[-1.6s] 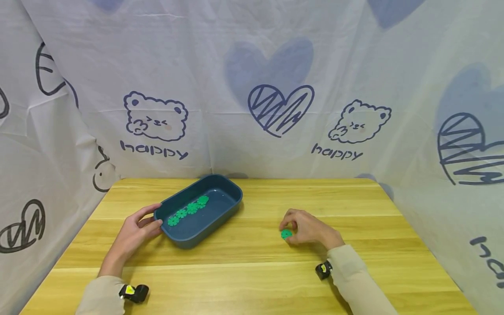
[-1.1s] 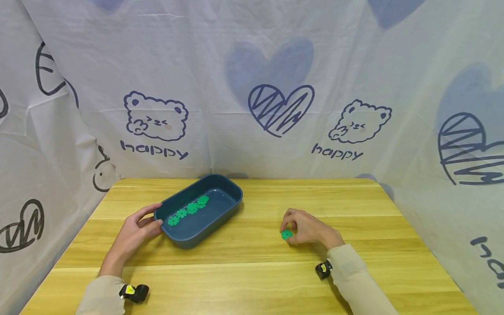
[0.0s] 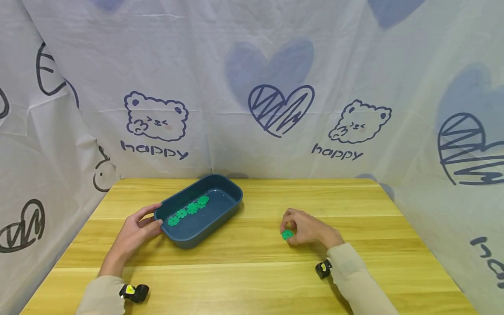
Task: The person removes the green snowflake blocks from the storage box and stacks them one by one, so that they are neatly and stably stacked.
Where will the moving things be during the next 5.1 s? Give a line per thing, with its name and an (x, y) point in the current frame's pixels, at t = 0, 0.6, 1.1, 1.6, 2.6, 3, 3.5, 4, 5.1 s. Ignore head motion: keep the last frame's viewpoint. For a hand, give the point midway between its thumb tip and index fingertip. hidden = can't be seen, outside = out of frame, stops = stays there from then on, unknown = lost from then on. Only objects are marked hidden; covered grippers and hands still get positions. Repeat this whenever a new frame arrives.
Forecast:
right hand: (281, 234) (283, 233) (282, 233) (282, 232) (282, 233) (282, 233) (280, 226) (258, 209) (205, 198)

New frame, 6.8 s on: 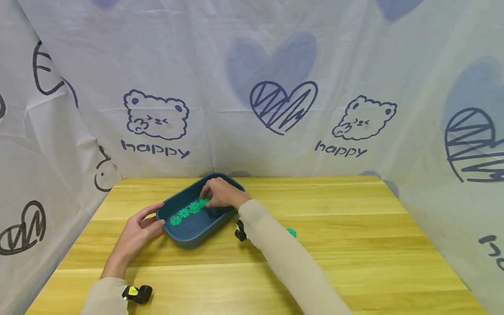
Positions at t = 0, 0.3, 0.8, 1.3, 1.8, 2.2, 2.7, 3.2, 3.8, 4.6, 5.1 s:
green snowflake block: (206, 201) (216, 201) (250, 208) (275, 216) (286, 223) (289, 228) (290, 231) stops
right hand: (204, 199) (215, 200) (246, 207) (271, 216) (281, 221) (284, 225) (285, 229) (285, 230) (285, 231) (285, 231) (278, 221)

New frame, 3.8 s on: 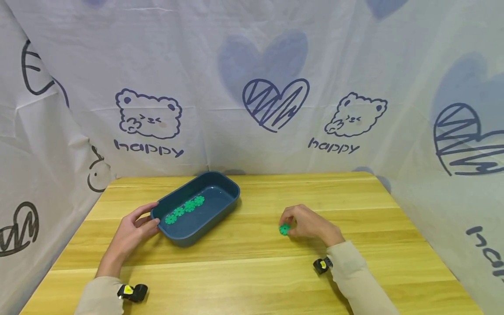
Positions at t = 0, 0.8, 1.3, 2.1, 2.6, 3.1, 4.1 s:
right hand: (280, 227) (280, 228) (273, 218) (214, 195) (203, 197) (199, 199) (198, 199)

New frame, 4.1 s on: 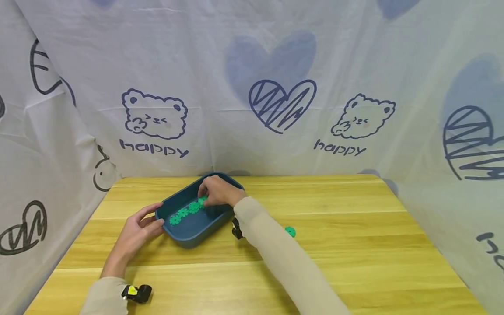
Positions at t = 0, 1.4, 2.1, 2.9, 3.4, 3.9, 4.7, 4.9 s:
green snowflake block: (202, 201) (253, 206) (280, 216) (288, 228) stops
right hand: (202, 199) (249, 205) (275, 215) (282, 226) stops

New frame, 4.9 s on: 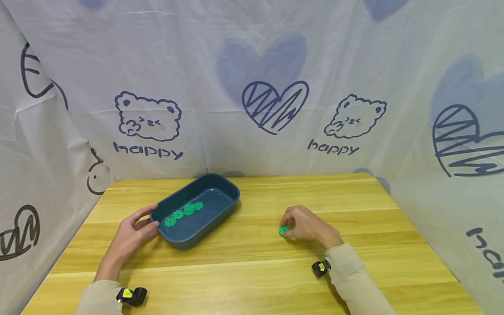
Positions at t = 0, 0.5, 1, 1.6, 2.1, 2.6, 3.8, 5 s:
green snowflake block: (198, 206) (198, 206) (198, 206) (198, 206) (198, 205) (199, 210) (201, 209) (231, 206)
right hand: (278, 228) (270, 218) (232, 201) (205, 198) (198, 204) (200, 205) (201, 207) (230, 205)

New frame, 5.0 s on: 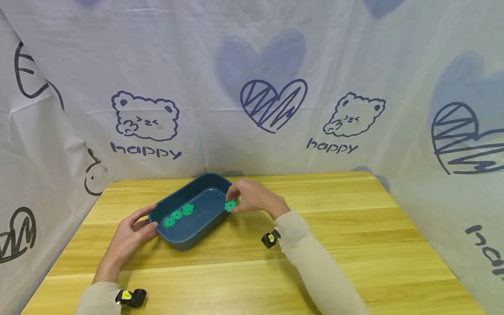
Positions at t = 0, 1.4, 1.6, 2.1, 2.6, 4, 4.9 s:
green snowflake block: (231, 206) (279, 222) (281, 224) (283, 227) (283, 228) (283, 229) hidden
right hand: (229, 205) (276, 221) (277, 222) (279, 226) (279, 226) (277, 223) (218, 201)

